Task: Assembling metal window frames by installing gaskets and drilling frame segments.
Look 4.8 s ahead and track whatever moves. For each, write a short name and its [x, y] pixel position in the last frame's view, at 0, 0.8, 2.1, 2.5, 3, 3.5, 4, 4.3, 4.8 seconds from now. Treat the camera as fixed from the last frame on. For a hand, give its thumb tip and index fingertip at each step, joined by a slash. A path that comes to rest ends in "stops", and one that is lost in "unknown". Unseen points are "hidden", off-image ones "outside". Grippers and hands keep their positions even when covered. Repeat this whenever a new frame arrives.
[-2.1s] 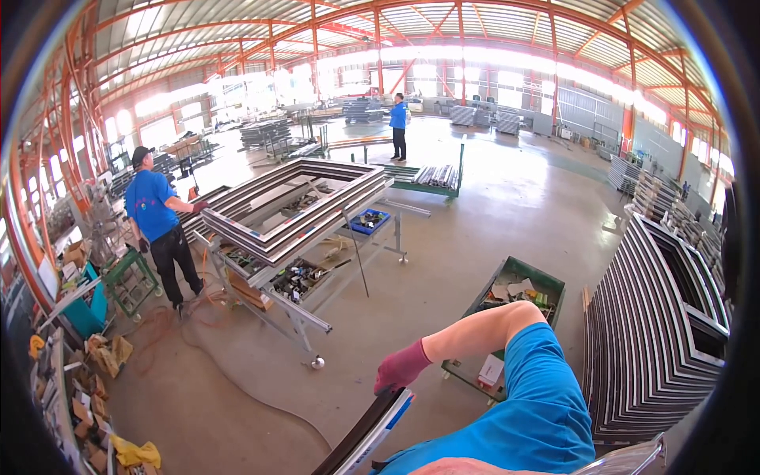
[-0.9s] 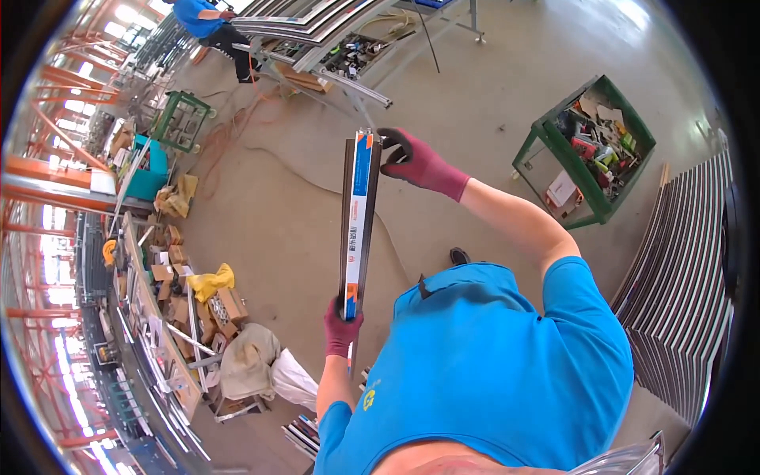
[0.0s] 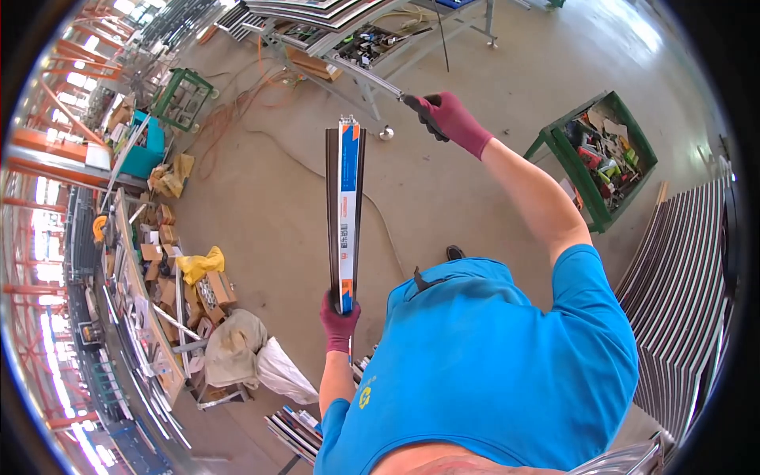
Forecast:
metal profile bar with labeled protective film: [346, 232] [361, 210] [405, 65] [386, 42] outside outside outside outside outside
left hand: [357, 303]/[339, 290] [362, 282]/[345, 268] [434, 63]/[421, 52] [447, 35]/[442, 30] outside outside outside outside outside
right hand: [414, 108]/[418, 118] [390, 119]/[396, 109] [472, 38]/[453, 14] [486, 35]/[475, 27] outside outside outside outside outside

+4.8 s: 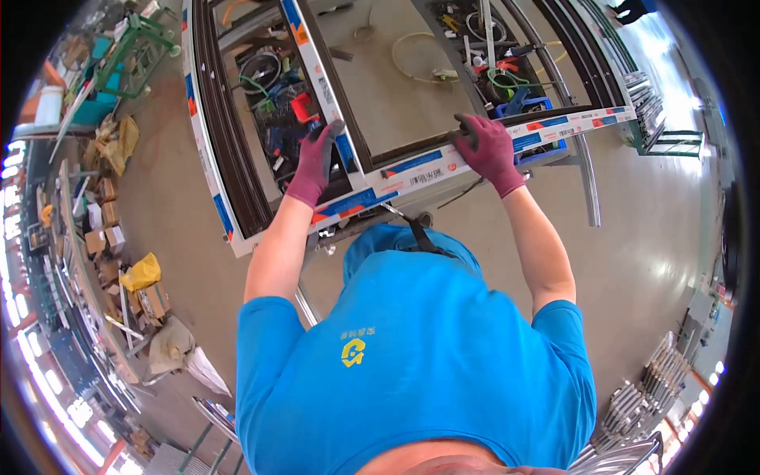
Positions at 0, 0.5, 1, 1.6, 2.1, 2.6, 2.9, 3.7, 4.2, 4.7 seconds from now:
metal profile bar with labeled protective film: [316, 65] [290, 36] [289, 33] [278, 37] [283, 36] [284, 39] [277, 37] [276, 48] [274, 44] [291, 39]
left hand: [336, 129]/[337, 122] [328, 135]/[332, 133] [324, 130]/[327, 131] [321, 133]/[327, 141] [326, 126]/[329, 135] [322, 124]/[321, 127] [315, 125]/[322, 126] [316, 123]/[327, 131] [321, 131]/[326, 128] [324, 128]/[328, 125]
right hand: [456, 139]/[460, 119] [447, 149]/[456, 130] [441, 144]/[449, 124] [438, 143]/[447, 126] [441, 140]/[448, 122] [442, 142]/[450, 125] [441, 140]/[449, 122] [448, 138]/[456, 123] [442, 141]/[450, 124] [443, 142]/[452, 126]

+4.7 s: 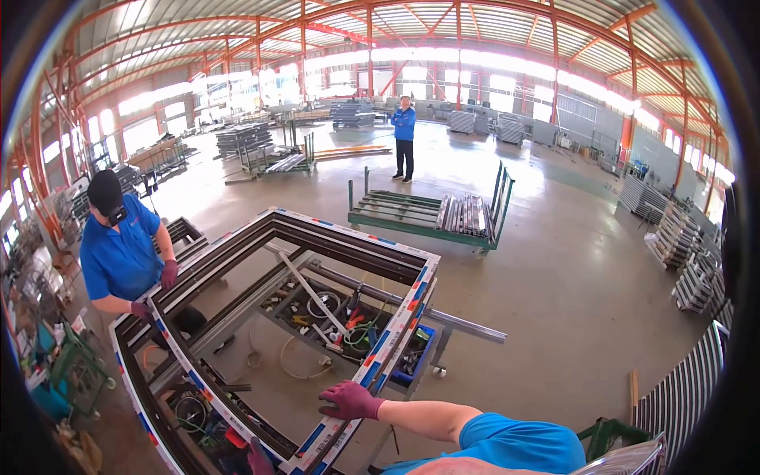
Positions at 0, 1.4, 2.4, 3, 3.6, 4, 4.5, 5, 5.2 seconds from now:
metal profile bar with labeled protective film: [197, 382] [223, 405] hidden hidden hidden hidden hidden hidden hidden
left hand: [253, 442]/[256, 440] [286, 456]/[277, 462] [438, 468]/[435, 458] outside outside outside outside outside outside
right hand: [323, 412]/[324, 399] [332, 407]/[329, 394] outside outside unknown

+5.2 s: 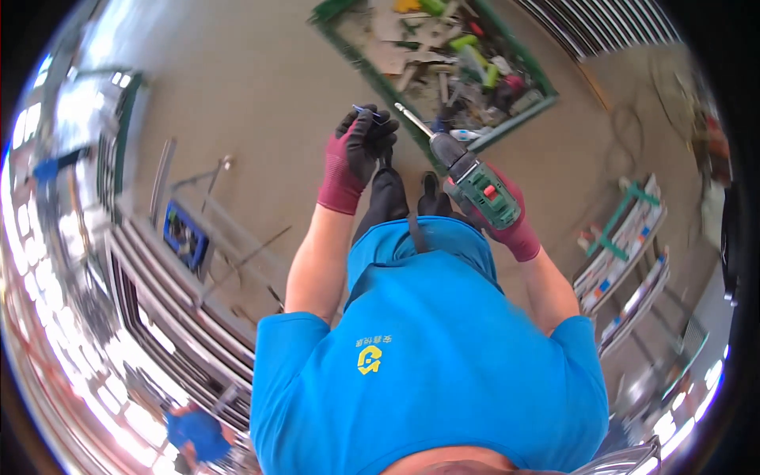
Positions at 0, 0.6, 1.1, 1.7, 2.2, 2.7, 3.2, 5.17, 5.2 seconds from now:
green cordless drill: [479, 186] [353, 303] [312, 356] [288, 356] [266, 358] [265, 354] [264, 359] [262, 366] [263, 366]
long bluish screw: [366, 113] [277, 314] [285, 362] [268, 388] [249, 385] [249, 374] [248, 380] hidden hidden
left hand: [363, 115]/[373, 112] [283, 315]/[272, 311] [293, 365]/[282, 363] [288, 395]/[281, 398] [261, 403]/[261, 404] [236, 374]/[252, 373] [242, 379]/[252, 377] stops
right hand: [466, 204]/[467, 174] [365, 312]/[339, 299] [333, 364]/[317, 355] [304, 361]/[295, 359] [281, 362]/[272, 359] [280, 357]/[267, 354] [280, 359]/[263, 356] [274, 363]/[259, 360] [274, 363]/[259, 360]

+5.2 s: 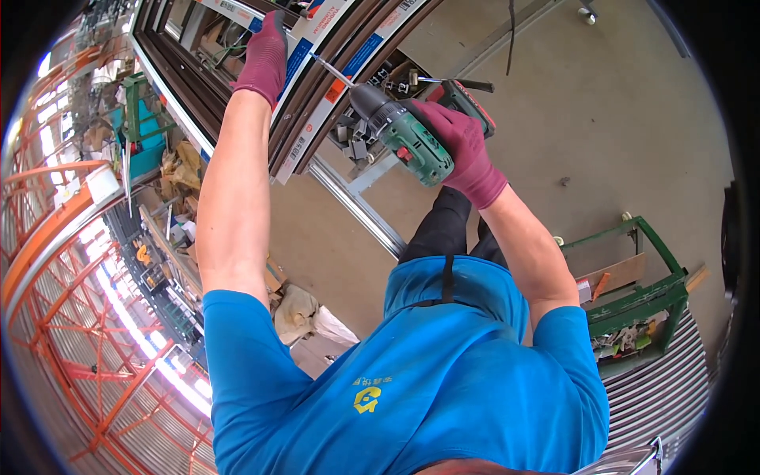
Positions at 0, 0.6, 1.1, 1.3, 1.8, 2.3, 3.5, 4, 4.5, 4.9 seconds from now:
metal profile bar with labeled protective film: [223, 8] [224, 14] [186, 59] [186, 59] [186, 59] [186, 59] [235, 28] [232, 28] [232, 30] [213, 16]
green cordless drill: [407, 137] [405, 121] [454, 187] [448, 199] [450, 184] [438, 156] [430, 139] [423, 133] [417, 126] [451, 134]
long bluish screw: hidden hidden hidden [317, 99] [323, 101] [352, 79] [338, 61] [335, 62] hidden hidden
left hand: [274, 10]/[279, 28] [279, 8]/[281, 29] [247, 64]/[245, 51] [289, 98]/[284, 81] [312, 102]/[311, 83] [345, 74]/[348, 63] [296, 11]/[297, 23] [298, 5]/[313, 13] [302, 4]/[319, 14] [302, 4]/[297, 23]
right hand: [405, 151]/[404, 106] [398, 139]/[401, 95] [446, 202]/[452, 148] [441, 213]/[439, 162] [431, 210]/[426, 173] [417, 178]/[419, 148] [427, 155]/[429, 113] [417, 142]/[422, 109] [412, 135]/[413, 102] [438, 153]/[443, 109]

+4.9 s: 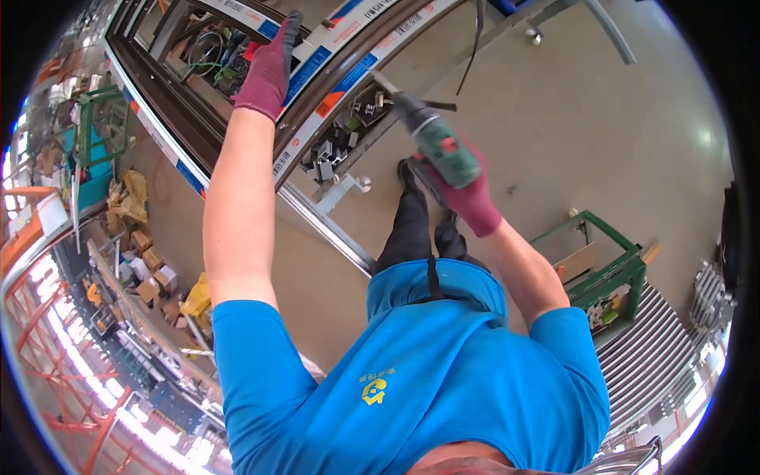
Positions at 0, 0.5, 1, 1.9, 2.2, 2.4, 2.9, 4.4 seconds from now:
metal profile bar with labeled protective film: [232, 8] [205, 23] [180, 7] outside outside outside outside hidden
green cordless drill: [439, 145] [288, 11] [472, 44] [555, 294] [551, 346] [550, 311] hidden hidden
rectangular metal window frame: [243, 24] [243, 24] [243, 24] [243, 24] [243, 24] [243, 24] [243, 24] outside
left hand: [300, 18]/[281, 39] [288, 27]/[279, 44] [291, 7]/[295, 41] [261, 36]/[267, 42] [280, 24]/[246, 31] [330, 9]/outside [379, 1]/[337, 4] [383, 17]/outside
right hand: [427, 163]/[432, 124] [303, 43]/outside [444, 85]/[475, 34] [543, 293]/[558, 300] [556, 317]/[554, 314] [553, 307]/[554, 306] [584, 268]/[591, 266] outside

